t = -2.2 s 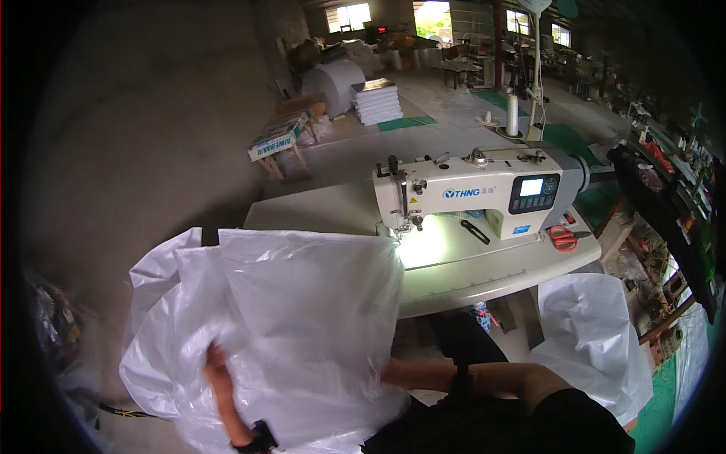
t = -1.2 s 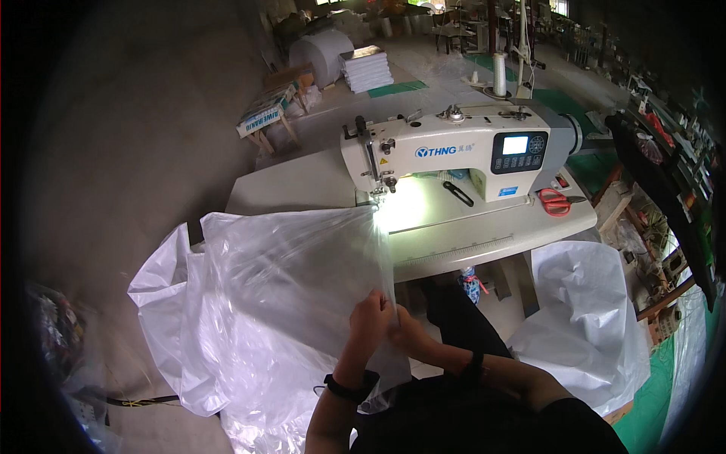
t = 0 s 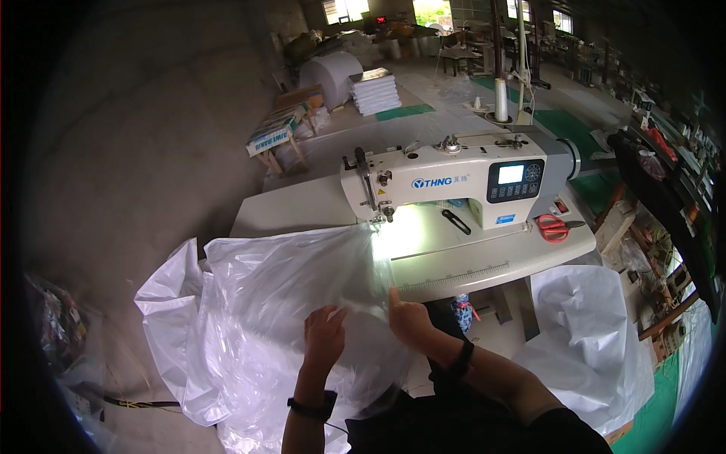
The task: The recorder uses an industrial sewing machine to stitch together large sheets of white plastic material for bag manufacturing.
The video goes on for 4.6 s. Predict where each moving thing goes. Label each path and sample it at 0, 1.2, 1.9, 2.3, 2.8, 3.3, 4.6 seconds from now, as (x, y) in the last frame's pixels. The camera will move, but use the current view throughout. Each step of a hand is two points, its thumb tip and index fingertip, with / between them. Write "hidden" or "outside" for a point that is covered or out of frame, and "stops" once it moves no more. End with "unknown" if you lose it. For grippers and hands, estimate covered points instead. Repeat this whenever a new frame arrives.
white woven bag with clear plastic liner: (278, 318) (275, 320) (268, 327) (259, 336) (264, 336) (270, 333) (301, 344)
left hand: (340, 327)/(346, 311) (352, 371)/(345, 362) (328, 392)/(320, 391) (257, 390)/(255, 384) (331, 383)/(324, 374) (314, 404)/(310, 397) (425, 408)/(420, 406)
right hand: (395, 313)/(397, 287) (382, 356)/(384, 359) (360, 362)/(367, 367) (333, 365)/(339, 376) (332, 367)/(319, 367) (344, 402)/(338, 390) (410, 342)/(407, 333)

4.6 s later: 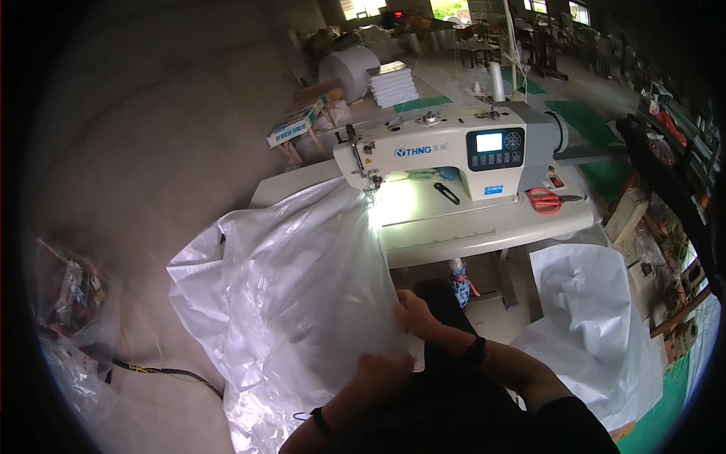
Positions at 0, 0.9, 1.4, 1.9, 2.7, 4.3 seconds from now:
white woven bag with clear plastic liner: (295, 295) (292, 288) (290, 274) (288, 263) (281, 260) (286, 249)
left hand: (404, 367)/(399, 365) (400, 341)/(386, 331) (365, 368)/(362, 364) (359, 341)/(362, 340) (368, 276)/(365, 277) (373, 259)/(368, 246)
right hand: (397, 303)/(397, 297) (393, 308)/(394, 288) (380, 284)/(380, 267) (383, 263)/(386, 240) (380, 240)/(383, 234) (380, 239)/(382, 234)

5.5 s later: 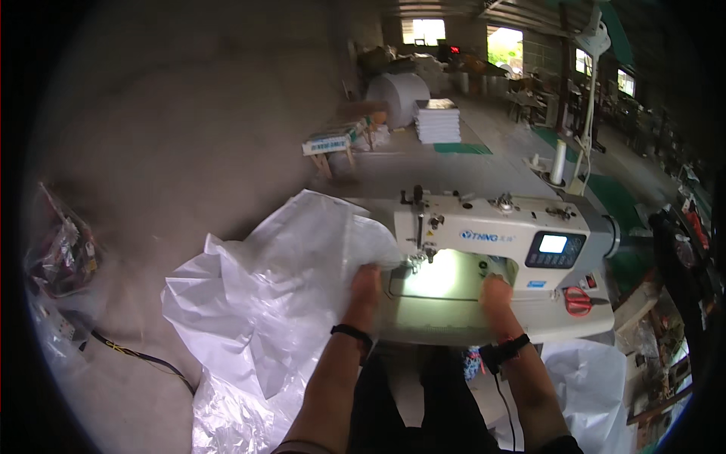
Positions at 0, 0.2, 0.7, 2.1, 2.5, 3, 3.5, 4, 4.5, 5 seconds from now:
white woven bag with clear plastic liner: (278, 289) (283, 292) (275, 289) (218, 302) (245, 271) (270, 289) (261, 358) hidden hidden hidden
white woven bag with clear plastic liner: (233, 422) (233, 422) (233, 422) (233, 422) (233, 422) (233, 422) (106, 370) (202, 315) (232, 311) (275, 322)
black thread snips: (488, 276) (425, 289) (408, 271) (470, 292) stops
left hand: (380, 274)/(382, 269) (369, 276)/(369, 272) (362, 274)/(363, 270) (246, 402)/(257, 393) (258, 350)/(265, 342) (210, 359)/(213, 356) (135, 302)/(122, 298) (379, 419)/(378, 415) (204, 304)/(199, 302) (338, 298)/(340, 290)
right hand: (487, 287)/(492, 280) (429, 298)/(434, 295) (407, 288)/(412, 284) (196, 168)/(202, 143) (349, 85)/(343, 70) (341, 224)/(329, 201) (303, 426)/(296, 419) (368, 346)/(361, 338) unknown

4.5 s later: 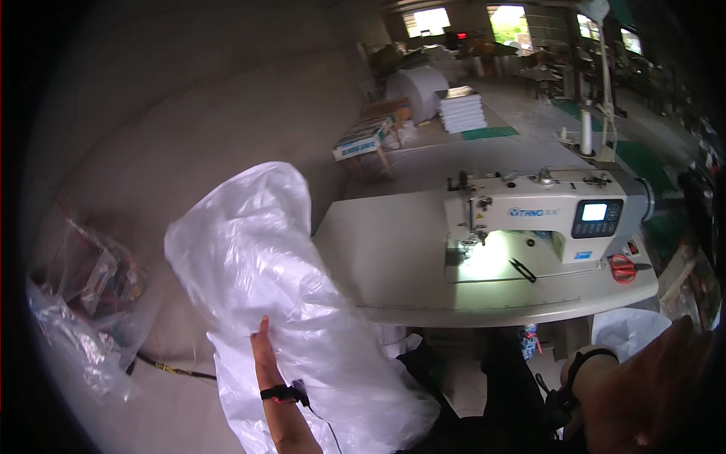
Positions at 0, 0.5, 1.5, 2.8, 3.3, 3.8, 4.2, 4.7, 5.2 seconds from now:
white woven bag with clear plastic liner: (289, 318) (336, 324) (373, 322) (355, 329) (362, 329) (443, 333) (426, 343) (361, 351) (309, 350)
white woven plastic sheet: (627, 329) (627, 329) (627, 329) (627, 329) (627, 329) (650, 389) (619, 406) (626, 387) (474, 29)
left hand: (259, 315)/(253, 314) (394, 293)/(395, 285) (329, 300)/(327, 290) (464, 290)/(463, 274) (463, 293)/(464, 280) (455, 289)/(454, 272) (460, 293)/(461, 279) (456, 300)/(439, 280) (358, 301)/(367, 296)

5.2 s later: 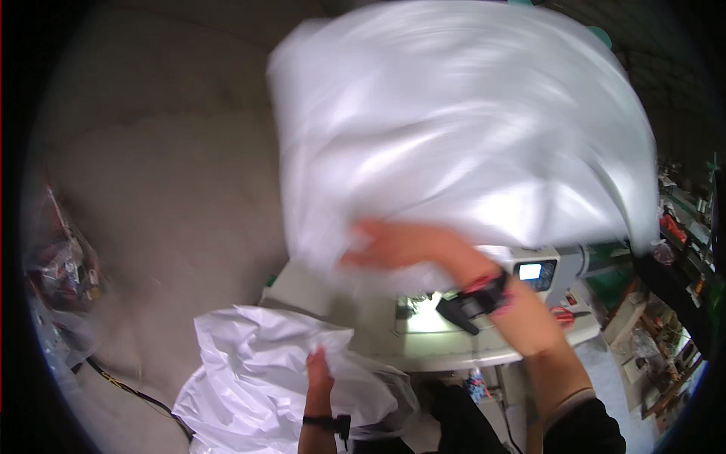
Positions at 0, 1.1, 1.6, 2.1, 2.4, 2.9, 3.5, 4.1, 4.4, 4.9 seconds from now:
white woven bag with clear plastic liner: (278, 380) (213, 447) (313, 366) (316, 369) (314, 382) (309, 365) (308, 383) (317, 396) (314, 382) (321, 375)
white woven plastic sheet: (454, 136) (303, 353) (356, 303) stops
left hand: (322, 343)/(329, 340) (196, 314)/(196, 304) (387, 319)/(377, 304) (383, 321)/(376, 309) (365, 320)/(372, 323) (331, 285)/(335, 277) (387, 325)/(375, 312) (401, 344)/(398, 338) (391, 320)/(390, 317) (413, 322)/(411, 318)
right hand: (346, 261)/(356, 246) (344, 359)/(339, 340) (405, 403)/(401, 392) outside (432, 378)/(430, 386) (364, 412)/(361, 412) (405, 383)/(417, 377) outside outside (408, 408)/(409, 413)

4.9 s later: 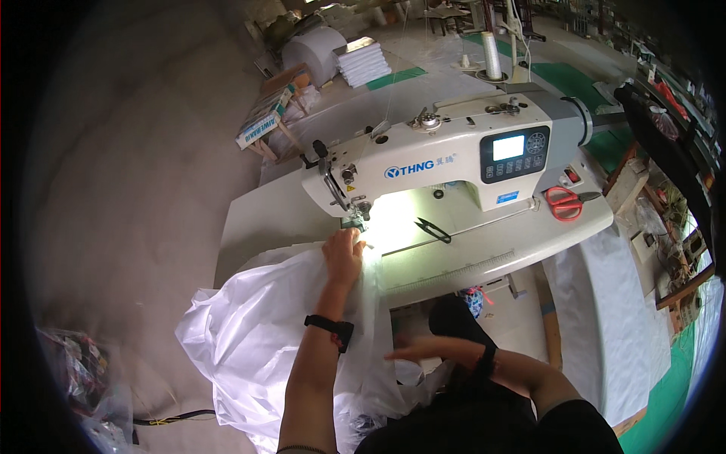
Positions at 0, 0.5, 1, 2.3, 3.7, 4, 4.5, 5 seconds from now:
white woven bag with clear plastic liner: (278, 346) (276, 344) (279, 353) (271, 386) (274, 369) (281, 363) (282, 352) (276, 350)
left hand: (363, 242)/(358, 238) (369, 243)/(362, 238) (376, 252)/(371, 249) (312, 291)/(315, 273) (339, 256)/(340, 255) (346, 242)/(347, 240) (377, 250)/(373, 249) (369, 241)/(366, 247)
right hand: (386, 354)/(393, 352) (375, 340)/(371, 344) (381, 363)/(389, 366) (344, 287)/(343, 245) (363, 288)/(357, 242) (362, 323)/(357, 301) (441, 243)/(438, 233) (370, 256)/(369, 257)

